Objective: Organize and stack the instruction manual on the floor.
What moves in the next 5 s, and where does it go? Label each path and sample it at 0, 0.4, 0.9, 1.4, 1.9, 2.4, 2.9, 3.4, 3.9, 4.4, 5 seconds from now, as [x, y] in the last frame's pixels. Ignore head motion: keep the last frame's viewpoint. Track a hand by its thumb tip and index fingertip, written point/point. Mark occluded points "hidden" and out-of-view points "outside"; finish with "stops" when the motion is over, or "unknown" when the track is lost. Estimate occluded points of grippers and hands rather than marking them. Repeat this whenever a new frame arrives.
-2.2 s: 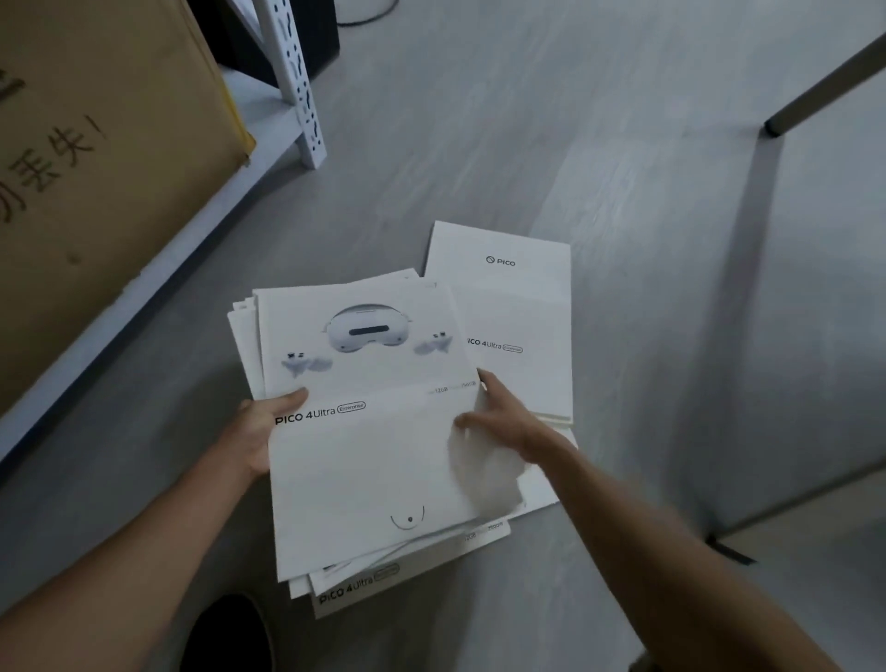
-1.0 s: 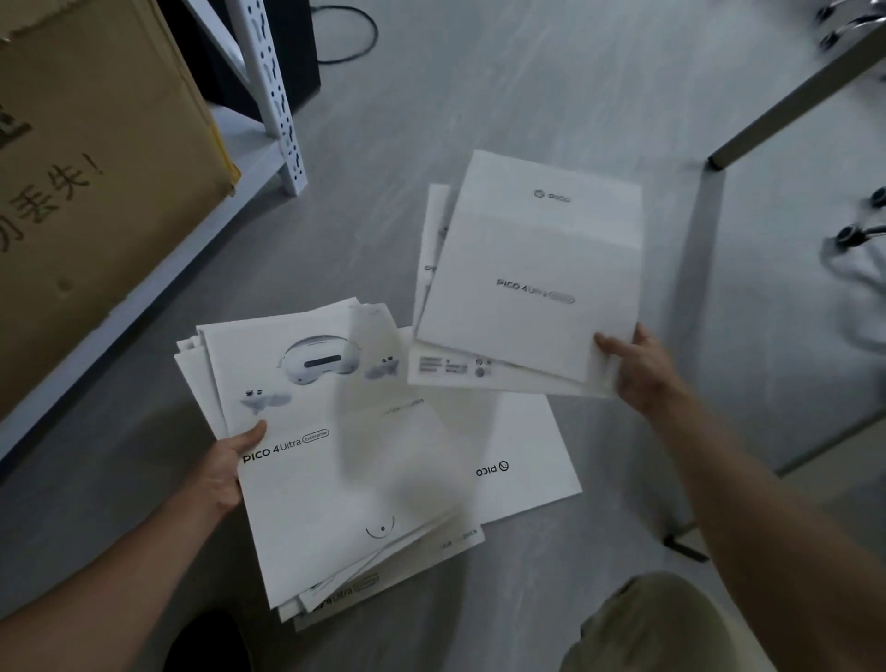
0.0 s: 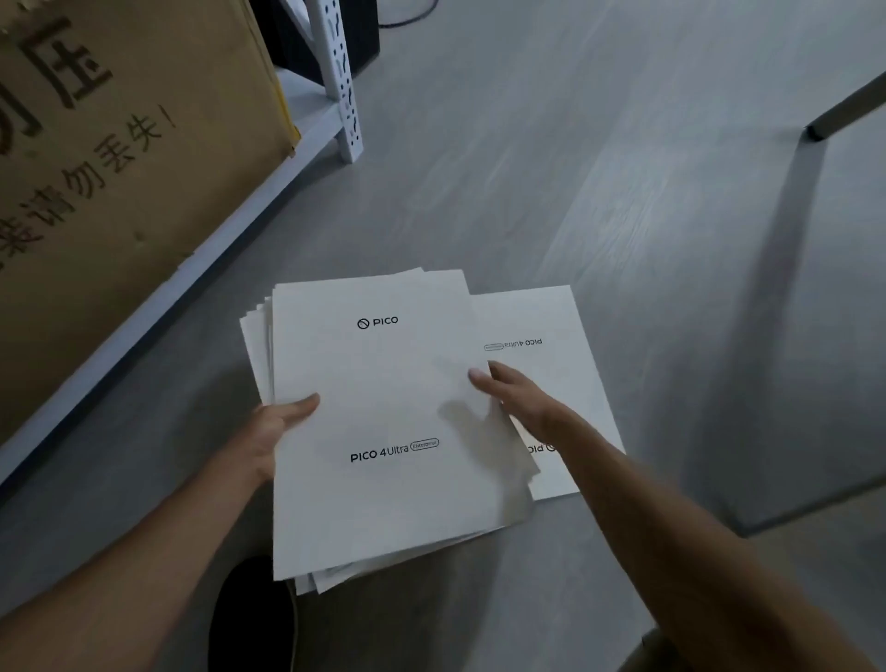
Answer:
stack of white PICO manuals: [388, 427] [359, 436] [314, 460] [253, 521] [246, 526] [242, 520] [209, 547] [182, 567] [166, 582] [212, 551] [284, 495]
white PICO manual: [543, 377] [514, 394] [558, 312] [418, 440] [393, 460] [372, 469] [332, 489] [324, 495] [317, 494] [408, 436] [552, 352]
white PICO manual with headset picture: [436, 538] [436, 538] [436, 538] hidden hidden hidden [341, 349] [335, 360] [317, 359] [326, 350] [462, 407]
left hand: [323, 405]/[332, 405] [293, 427]/[311, 427] [234, 443]/[252, 441] [161, 522]/[189, 527] [162, 525]/[184, 518] [151, 524]/[176, 515] [110, 557]/[134, 546] [62, 595]/[121, 557] [43, 620]/[106, 575] [106, 574]/[165, 533] [212, 476]/[229, 475]
right hand: [466, 375]/[467, 378] [538, 411]/[588, 414] [610, 325]/[617, 310] [461, 435]/[490, 430] [418, 457]/[479, 446] [422, 456]/[448, 451] [388, 484]/[408, 481] [354, 492]/[389, 488] [362, 493]/[390, 486] [479, 425]/[500, 420] [608, 370]/[625, 361]

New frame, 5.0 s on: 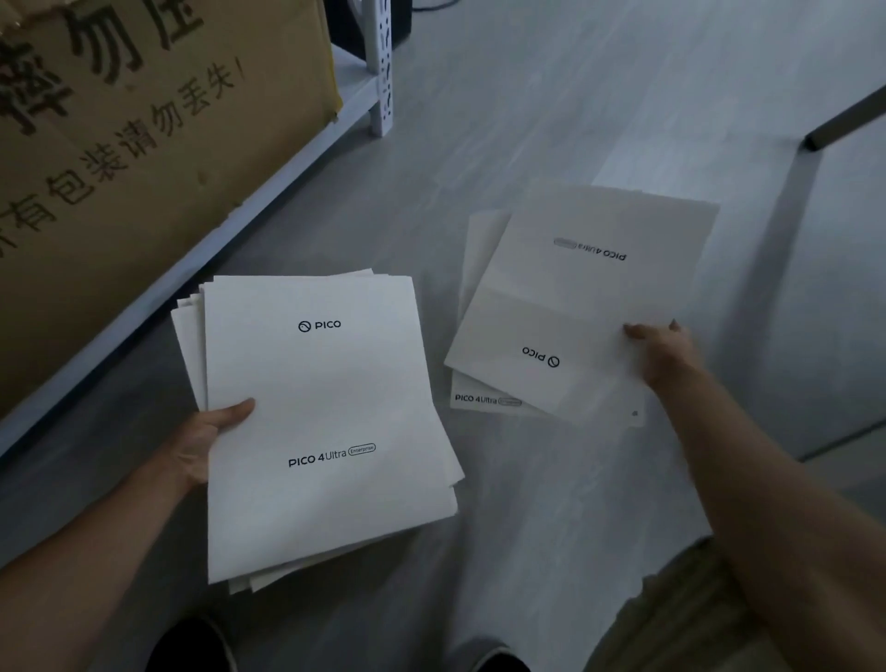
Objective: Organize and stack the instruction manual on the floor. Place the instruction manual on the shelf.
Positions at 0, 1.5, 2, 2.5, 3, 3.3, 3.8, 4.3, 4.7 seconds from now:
stack of white PICO manuals: [324, 427] [387, 368] [375, 370] [384, 343] [388, 303] [421, 205] hidden hidden hidden
white PICO manual: [581, 302] [388, 366] hidden hidden hidden hidden hidden hidden hidden
left hand: [263, 402]/[275, 405] [309, 368]/[324, 360] [295, 274]/[294, 262] [317, 342]/[315, 323] [327, 317]/[342, 310] [360, 251]/[373, 246] unknown
right hand: [622, 332]/[639, 322] [459, 370]/[474, 337] [456, 346]/[453, 327] [458, 323]/[460, 300] [485, 340]/[494, 321] [562, 281]/[599, 272] unknown

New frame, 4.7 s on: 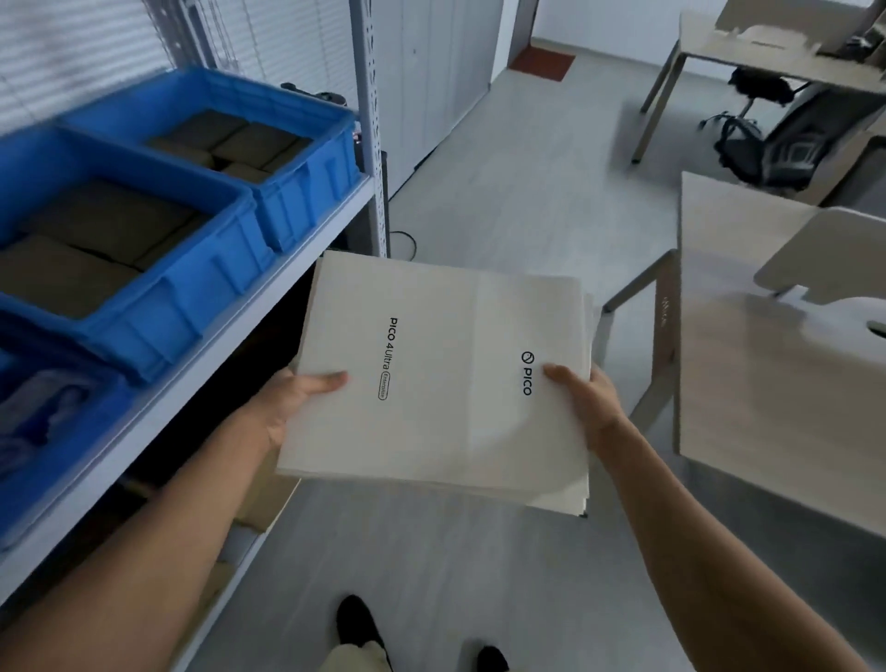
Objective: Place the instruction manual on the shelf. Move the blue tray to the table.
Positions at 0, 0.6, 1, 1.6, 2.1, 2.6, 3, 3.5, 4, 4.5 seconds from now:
stack of white PICO manuals: [443, 381] [318, 536] outside hidden hidden hidden hidden hidden hidden hidden
left hand: [357, 388]/[352, 378] outside unknown
right hand: [543, 375]/[546, 369] [455, 477]/[436, 459] outside unknown

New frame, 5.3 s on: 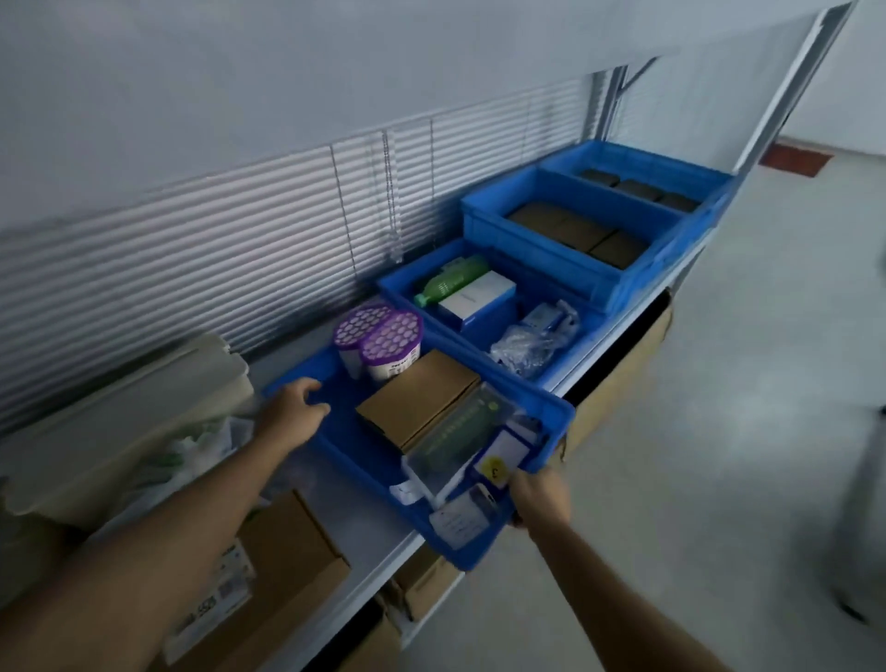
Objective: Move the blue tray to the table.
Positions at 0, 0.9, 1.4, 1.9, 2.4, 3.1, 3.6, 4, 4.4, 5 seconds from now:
blue tray with purple-lidded tubs and brown box: [415, 423] [495, 514] [727, 586] outside outside hidden hidden hidden hidden hidden
left hand: [328, 404]/[318, 383] [391, 415]/[379, 414] [678, 483]/[646, 472] outside outside unknown
right hand: [505, 472]/[510, 482] [679, 585]/[673, 592] outside unknown

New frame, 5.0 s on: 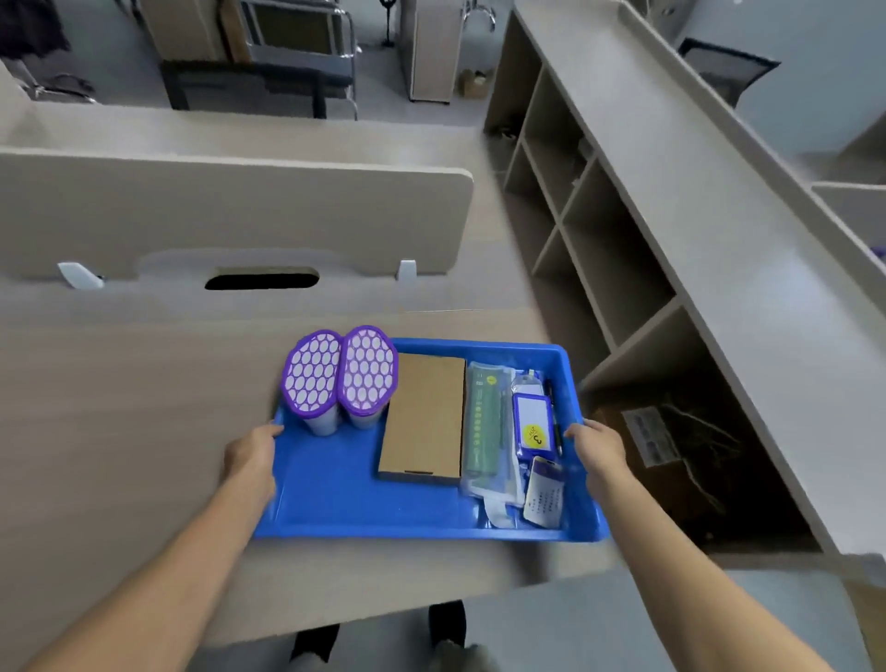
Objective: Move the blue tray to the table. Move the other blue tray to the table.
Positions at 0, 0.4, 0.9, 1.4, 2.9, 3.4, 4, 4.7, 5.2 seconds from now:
blue tray with purple-lidded tubs and brown box: [429, 441] [423, 379] [433, 362] [430, 356] hidden hidden hidden hidden hidden
left hand: [285, 426]/[277, 432] [307, 378]/[306, 371] [298, 446]/[289, 440] [296, 429]/[300, 414] outside unknown
right hand: [569, 432]/[564, 425] [552, 362]/[553, 351] [559, 411]/[564, 421] [557, 401]/[560, 408] outside outside unknown

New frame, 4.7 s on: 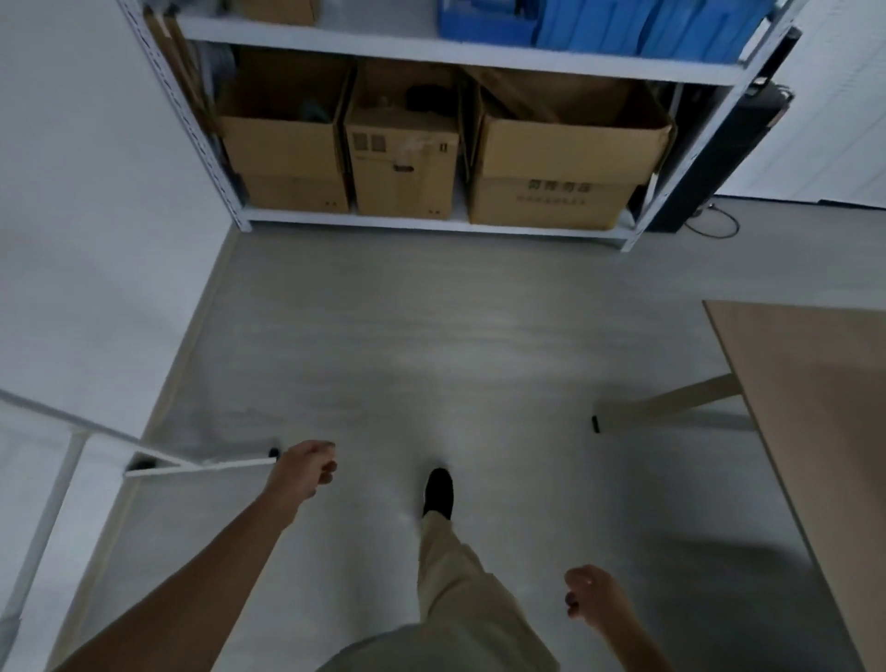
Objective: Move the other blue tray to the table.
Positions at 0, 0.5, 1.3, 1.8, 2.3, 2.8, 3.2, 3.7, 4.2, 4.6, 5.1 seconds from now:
blue tray with green bottle and white box: [487, 21] [487, 21] [487, 21] [485, 23] [463, 50] [465, 84] [496, 128] [512, 264] [565, 515] outside hidden
right hand: [570, 596]/[567, 600] [497, 244]/[494, 246] [512, 154]/[510, 150] [490, 12]/[493, 35] [494, 33]/[502, 35] [499, 70]/[499, 70] [508, 131]/[512, 133] [472, 312]/[476, 314] [434, 622]/[438, 614] outside unknown

